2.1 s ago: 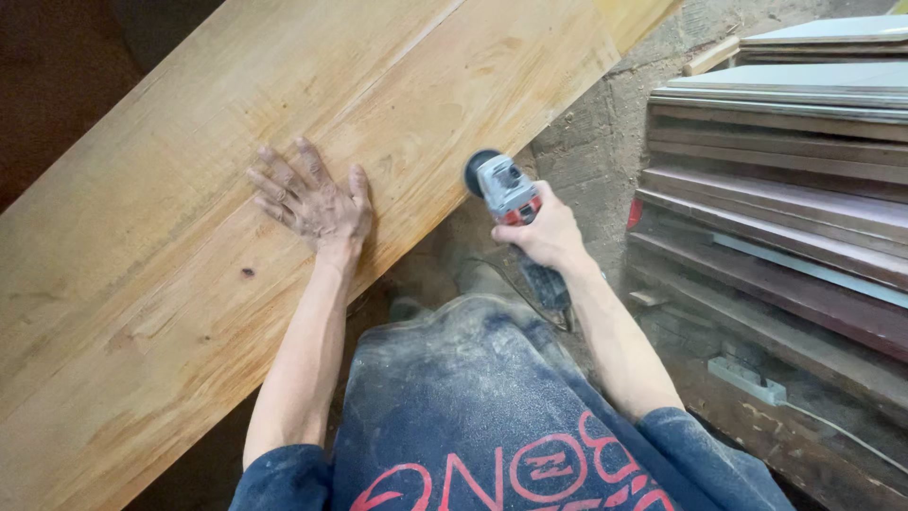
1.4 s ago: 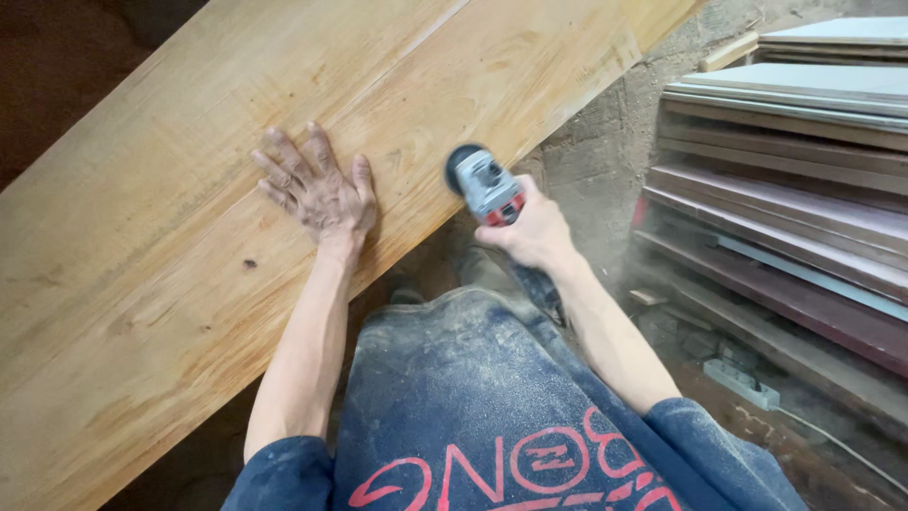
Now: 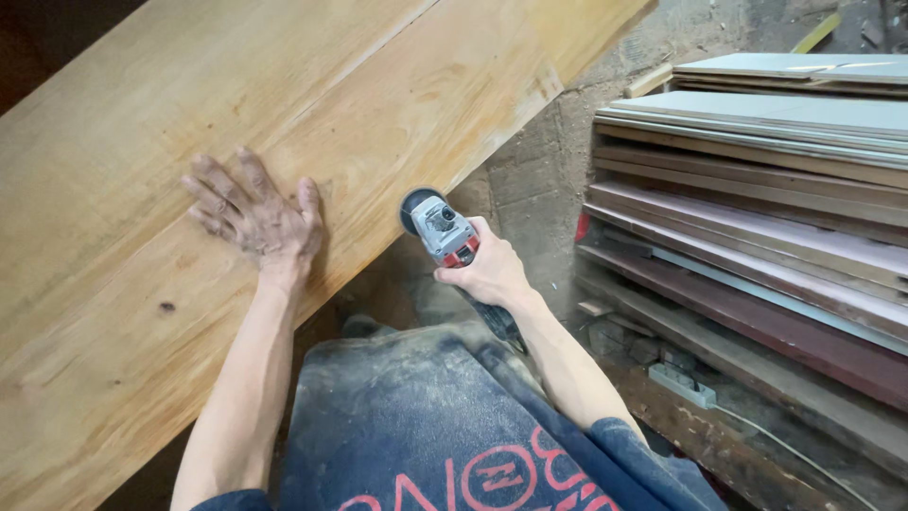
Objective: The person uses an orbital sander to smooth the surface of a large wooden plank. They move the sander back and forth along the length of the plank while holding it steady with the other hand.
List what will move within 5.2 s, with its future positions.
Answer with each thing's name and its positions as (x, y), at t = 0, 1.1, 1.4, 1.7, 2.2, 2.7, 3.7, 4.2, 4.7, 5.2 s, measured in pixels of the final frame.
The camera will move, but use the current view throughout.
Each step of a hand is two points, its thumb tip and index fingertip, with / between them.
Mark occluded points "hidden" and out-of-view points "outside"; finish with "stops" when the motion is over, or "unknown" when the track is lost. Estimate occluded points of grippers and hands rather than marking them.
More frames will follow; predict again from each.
grey and red corded sander: (458, 253) (397, 237) (452, 180) (497, 118) (433, 158) (523, 121) (555, 156) (443, 231) (555, 140) (506, 170)
left hand: (311, 182)/(238, 144) (295, 183)/(268, 143) (304, 187)/(268, 151) (314, 192)/(268, 156) (306, 193)/(271, 158) (298, 188)/(252, 147) (310, 185)/(254, 136) (308, 178)/(254, 128) (315, 181)/(256, 133) (389, 158)/(330, 114)
right hand: (438, 277)/(462, 226) (380, 269)/(404, 213) (431, 201)/(454, 155) (469, 131)/(485, 101) (412, 182)/(441, 131) (499, 130)/(524, 103) (532, 159)/(556, 142) (424, 251)/(455, 207) (533, 141)/(560, 126) (487, 188)/(512, 151)

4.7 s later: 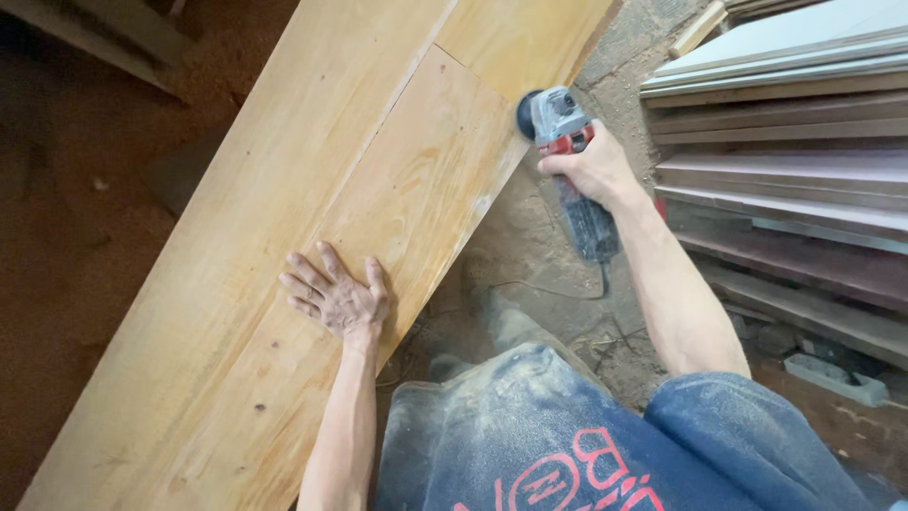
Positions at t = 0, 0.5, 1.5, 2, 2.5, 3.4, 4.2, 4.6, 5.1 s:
grey and red corded sander: (567, 156) (528, 202) (533, 134) (501, 175) (438, 295) (480, 277) (494, 288) (501, 282) (476, 330)
left hand: (372, 263)/(319, 243) (424, 223)/(366, 207) (446, 220)/(391, 200) (414, 214)/(370, 199) (337, 335)/(306, 321) (346, 332)/(296, 332) (359, 322)/(301, 324) (363, 315)/(307, 314) (373, 299)/(320, 296)
right hand: (543, 168)/(570, 137) (511, 228)/(530, 179) (510, 154)/(529, 109) (482, 196)/(495, 157) (424, 321)/(435, 266) (460, 299)/(474, 250) (479, 309)/(492, 255) (484, 302)/(499, 253) (469, 357)/(474, 296)

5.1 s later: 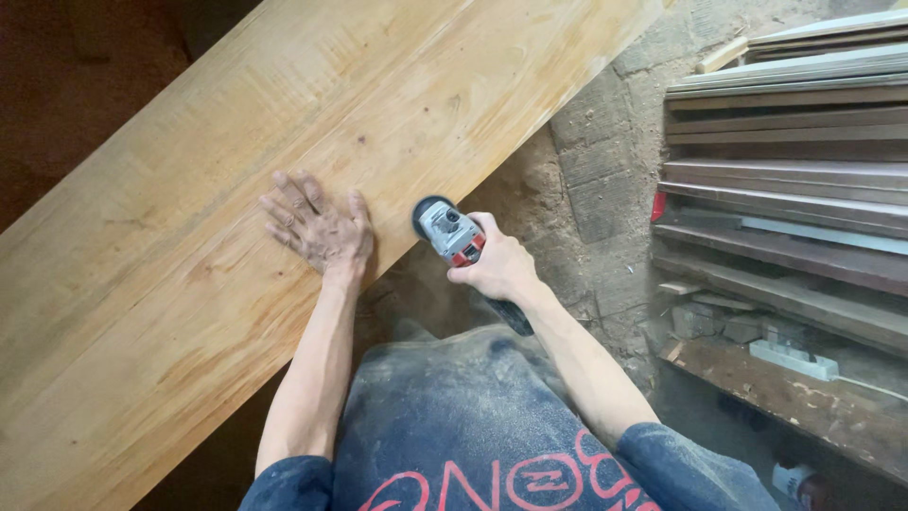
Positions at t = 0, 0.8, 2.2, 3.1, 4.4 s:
grey and red corded sander: (465, 253) (554, 171) (445, 171) (471, 207) (269, 293)
left hand: (357, 197)/(299, 171) (362, 204)/(294, 177) (269, 252)/(210, 238) (295, 244)/(230, 222) (193, 287)/(151, 273)
right hand: (452, 277)/(471, 219) (531, 183)/(559, 149) (413, 186)/(428, 155) (450, 228)/(475, 183) (260, 321)/(273, 257)

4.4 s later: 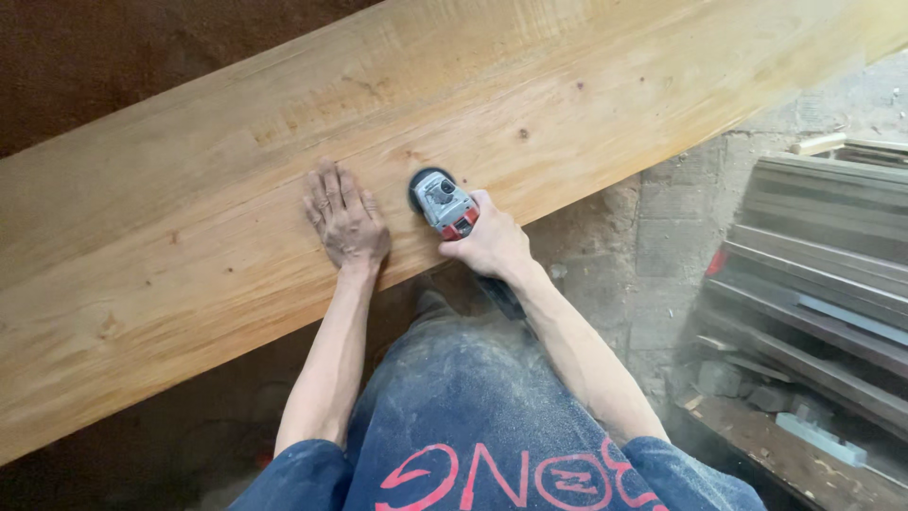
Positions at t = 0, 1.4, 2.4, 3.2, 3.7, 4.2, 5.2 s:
grey and red corded sander: (458, 227) (471, 265) (580, 160) (411, 186) (616, 116) (568, 116) (648, 107)
left hand: (369, 193)/(340, 165) (380, 192)/(354, 162) (405, 192)/(359, 160) (380, 184)/(340, 166) (403, 192)/(358, 161) (401, 193)/(354, 164) (394, 194)/(350, 167)
right hand: (445, 248)/(470, 198) (466, 285)/(488, 233) (558, 172)/(589, 134) (397, 209)/(418, 156) (590, 127)/(615, 91) (541, 124)/(567, 90) (624, 111)/(639, 85)

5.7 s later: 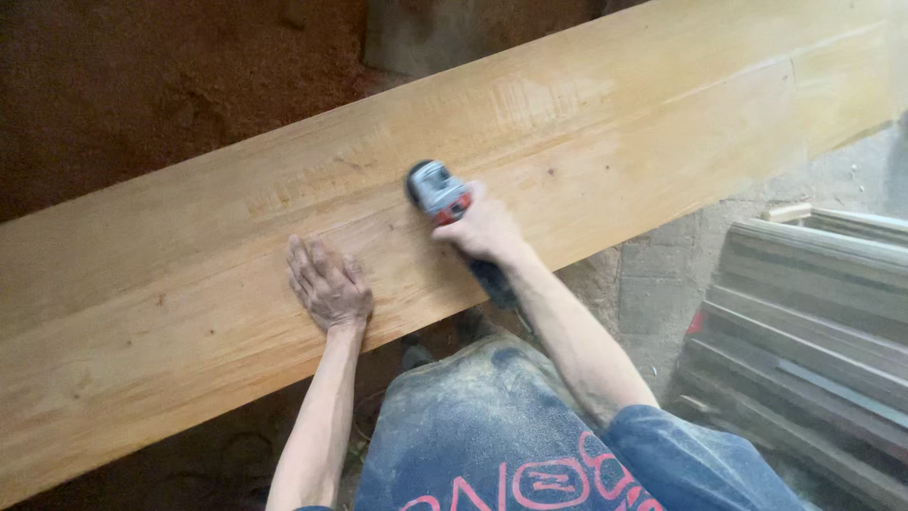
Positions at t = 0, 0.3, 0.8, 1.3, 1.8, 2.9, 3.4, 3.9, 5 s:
grey and red corded sander: (455, 217) (408, 215) (579, 176) (354, 241) (473, 201) (393, 176) (608, 106) (491, 144) (519, 115)
left hand: (351, 258)/(313, 236) (349, 250)/(303, 229) (351, 265)/(304, 238) (336, 275)/(293, 263) (357, 272)/(313, 255) (358, 269)/(318, 251) (364, 271)/(325, 250) (361, 269)/(317, 249) (347, 260)/(308, 238)
right hand: (439, 235)/(470, 195) (399, 240)/(425, 195) (554, 177)/(564, 160) (333, 260)/(354, 227) (451, 216)/(468, 183) (369, 193)/(408, 155) (582, 104)/(594, 92) (462, 147)/(471, 134) (494, 125)/(526, 88)

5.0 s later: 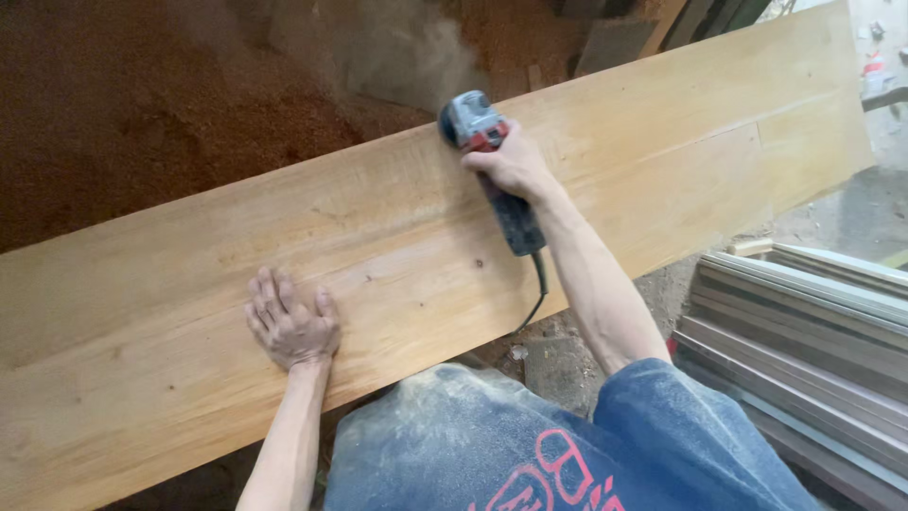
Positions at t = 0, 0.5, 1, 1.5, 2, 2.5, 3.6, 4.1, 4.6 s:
grey and red corded sander: (490, 155) (546, 167) (401, 238) (418, 273) (551, 239) (375, 284) (610, 201) (488, 217) (376, 242)
left hand: (321, 291)/(281, 270) (296, 304)/(262, 282) (322, 290)/(284, 268) (341, 287)/(305, 268) (325, 286)/(287, 268) (299, 290)/(270, 275) (362, 297)/(328, 268) (377, 289)/(341, 262) (352, 283)/(317, 268)
right hand: (468, 162)/(495, 131) (524, 163)/(535, 150) (382, 254)/(414, 213) (406, 293)/(431, 247) (527, 239)/(536, 223) (359, 307)/(386, 259) (593, 195)/(597, 187) (466, 219)/(475, 197) (352, 258)/(373, 223)

